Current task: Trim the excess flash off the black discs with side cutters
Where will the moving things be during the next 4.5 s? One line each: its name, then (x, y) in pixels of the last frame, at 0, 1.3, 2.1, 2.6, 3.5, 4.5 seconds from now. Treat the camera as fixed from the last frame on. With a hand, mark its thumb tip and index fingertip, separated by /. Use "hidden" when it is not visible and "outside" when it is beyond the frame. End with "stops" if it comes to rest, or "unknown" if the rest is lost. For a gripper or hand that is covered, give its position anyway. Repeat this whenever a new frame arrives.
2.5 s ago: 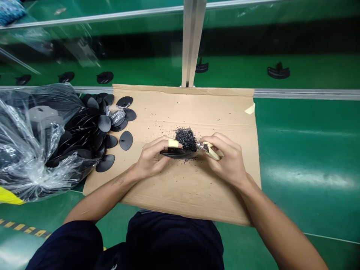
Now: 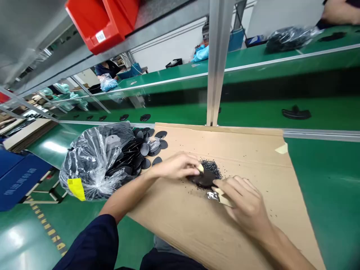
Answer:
side cutters with cream handles: (219, 197) (214, 198) (225, 186) (227, 182) (230, 181) (232, 184)
black oval disc with curved fitting: (202, 178) (171, 119) stops
curved black plastic piece: hidden hidden (206, 195) (209, 189) (212, 187) (213, 188)
handful of black oval discs: hidden hidden hidden (133, 153) (156, 150) (170, 158)
right hand: (224, 186)/(213, 182) (223, 195)/(215, 188) (208, 181)/(208, 177) (212, 178)/(213, 178) (214, 176)/(215, 175) (217, 178)/(216, 177)

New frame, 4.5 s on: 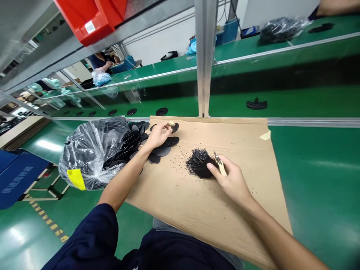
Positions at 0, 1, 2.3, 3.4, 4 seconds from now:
side cutters with cream handles: (220, 165) (223, 163) (221, 173) (213, 176) (217, 176)
black oval disc: (173, 127) (191, 155) (201, 165) (198, 167) (198, 167)
left hand: (171, 130)/(176, 128) (193, 152)/(193, 142) (202, 168)/(203, 159) (201, 168)/(206, 163) (200, 169)/(206, 162)
right hand: (207, 161)/(206, 161) (207, 161)/(210, 163) (206, 166)/(207, 168) (212, 170)/(203, 170) (207, 172)/(201, 167)

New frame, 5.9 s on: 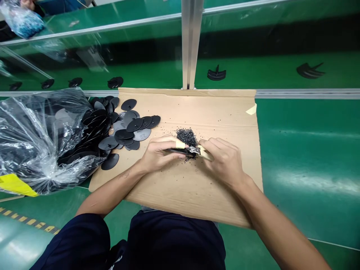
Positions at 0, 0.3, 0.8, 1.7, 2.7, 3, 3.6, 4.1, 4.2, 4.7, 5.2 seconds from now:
side cutters with cream handles: (201, 151) (203, 151) (205, 149) (202, 150) (202, 151) (200, 147) (199, 163) (196, 157) (196, 157) (194, 159) (196, 156)
curved black plastic piece: (180, 151) (179, 150) (182, 147) (185, 151) (185, 152) (189, 154) (184, 153) hidden hidden hidden hidden
black oval disc: (179, 151) (178, 149) (180, 146) (185, 153) (185, 154) (189, 156) (184, 155) (158, 74) (155, 72) (141, 81) (141, 81)
curved black plastic piece: (217, 74) (217, 74) (217, 74) (217, 74) (217, 74) (217, 74) (217, 74) (217, 74) (217, 74) (217, 74) (201, 106)
left hand: (187, 155)/(189, 148) (187, 153)/(189, 146) (183, 147)/(182, 139) (182, 151)/(189, 147) (182, 152)/(189, 148) (178, 148)/(188, 147) (183, 147)/(189, 147) (153, 73)/(157, 73) (150, 72)/(154, 72) (194, 70)/(193, 68) (179, 66)/(176, 68)
right hand: (205, 148)/(198, 147) (205, 148)/(197, 148) (197, 148)/(195, 144) (205, 145)/(198, 143) (207, 147)/(200, 148) (207, 143)/(200, 140) (205, 148)/(196, 151) (203, 150)/(194, 145) (203, 150)/(195, 146) (204, 153)/(196, 150) (205, 151)/(196, 147)

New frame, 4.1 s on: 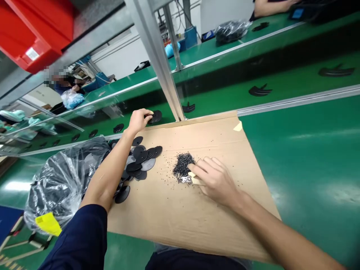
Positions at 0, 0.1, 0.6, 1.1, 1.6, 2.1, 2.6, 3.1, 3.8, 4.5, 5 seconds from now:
side cutters with cream handles: (192, 178) (192, 179) (193, 181) (193, 178) (205, 161) (207, 160) (202, 165) (199, 169) (198, 171) (195, 177) (195, 179)
black oval disc: (155, 116) (153, 115) (143, 123) stops
curved black plastic piece: (189, 108) (189, 108) (189, 108) (185, 123) (175, 157) (186, 169) (183, 173) hidden hidden (174, 175) (174, 175)
black oval disc: (157, 151) (157, 151) (157, 151) (157, 151) (156, 149) (155, 148) (184, 167) (184, 170) (183, 171) (180, 174) (180, 175)
left hand: (151, 116)/(154, 115) (149, 116)/(153, 115) (182, 107)/(181, 106) (171, 107)/(169, 108) (174, 149)/(174, 148) (153, 151)/(155, 149) (179, 161)/(175, 160) (180, 165)/(176, 162) (179, 165)/(181, 162) (182, 175)/(184, 164) (181, 176)/(185, 167)
right hand: (197, 170)/(188, 167) (198, 171)/(189, 168) (200, 174)/(192, 172) (201, 172)/(192, 169) (192, 162)/(187, 150) (190, 158)/(194, 159) (186, 164)/(188, 163) (184, 166)/(187, 167) (185, 168)/(187, 169) (189, 172)/(185, 175) (191, 174)/(185, 176)

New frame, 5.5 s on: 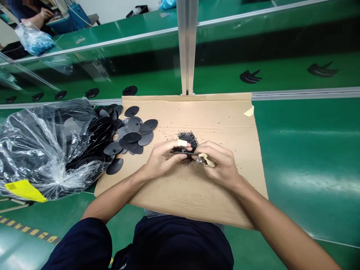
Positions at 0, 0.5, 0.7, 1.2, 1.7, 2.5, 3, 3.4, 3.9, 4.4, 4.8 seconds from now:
side cutters with cream handles: (205, 160) (199, 154) (198, 156) (198, 155) (200, 156) (198, 161) (202, 151) stops
left hand: (187, 155)/(191, 146) (190, 160)/(188, 150) (190, 160)/(187, 150) (189, 160)/(187, 152) (190, 159)/(187, 152) (184, 152)/(185, 148) (180, 150)/(188, 146) (182, 153)/(190, 148) (182, 153)/(190, 148) (182, 154)/(190, 149) (179, 153)/(188, 151)
right hand: (196, 156)/(192, 157) (200, 152)/(192, 148) (199, 153)/(193, 150) (200, 152)/(194, 150) (204, 152)/(198, 154) (198, 153)/(193, 156) (205, 147)/(198, 146) (206, 144)/(201, 147) (207, 146)/(202, 147) (209, 146)/(204, 153) (206, 150)/(200, 154)

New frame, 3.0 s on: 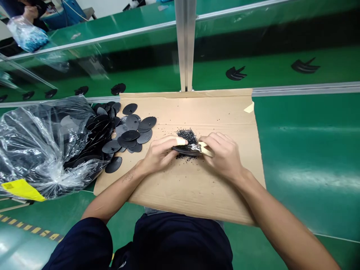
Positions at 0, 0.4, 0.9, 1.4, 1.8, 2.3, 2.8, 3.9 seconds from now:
side cutters with cream handles: (202, 149) (202, 150) (203, 150) (201, 151) (201, 151) (204, 147) (204, 157) (192, 163)
left hand: (180, 148)/(187, 143) (181, 150)/(189, 145) (181, 151)/(190, 145) (181, 152)/(189, 146) (179, 150)/(188, 148) (177, 147)/(186, 143) (186, 142)/(193, 143) (185, 89)/(181, 90)
right hand: (204, 144)/(198, 143) (206, 141)/(201, 144) (207, 143)/(201, 144) (208, 143)/(203, 150) (206, 147)/(200, 152) (206, 142)/(200, 141) (205, 146)/(197, 148) (197, 156)/(194, 156)

